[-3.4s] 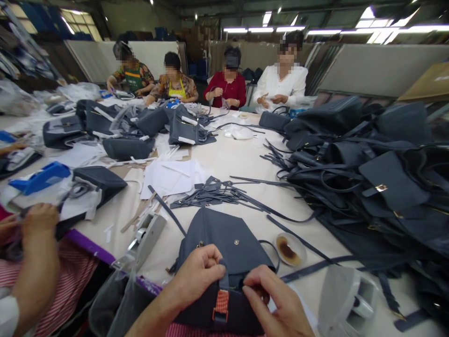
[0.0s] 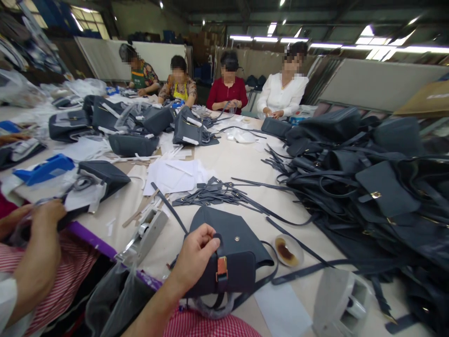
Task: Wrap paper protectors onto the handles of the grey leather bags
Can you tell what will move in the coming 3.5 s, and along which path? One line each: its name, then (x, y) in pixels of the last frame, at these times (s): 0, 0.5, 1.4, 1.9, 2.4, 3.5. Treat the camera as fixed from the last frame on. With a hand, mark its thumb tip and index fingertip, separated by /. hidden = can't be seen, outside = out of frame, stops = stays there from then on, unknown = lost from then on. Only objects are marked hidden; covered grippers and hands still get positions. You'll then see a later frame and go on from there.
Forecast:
grey leather bag with flap and gold zipper: (224, 252) (223, 264) (218, 244) (220, 242) (218, 243) (217, 248)

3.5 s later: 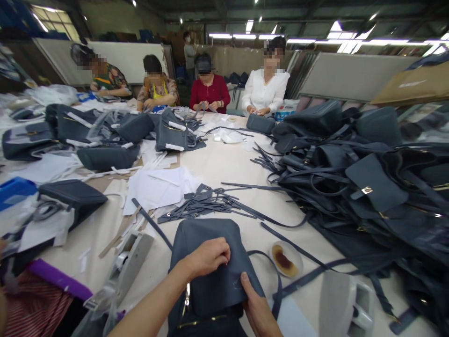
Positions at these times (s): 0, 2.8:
grey leather bag with flap and gold zipper: (209, 274) (209, 292)
left hand: (224, 261)/(225, 265) outside
right hand: (244, 275)/(235, 274) outside

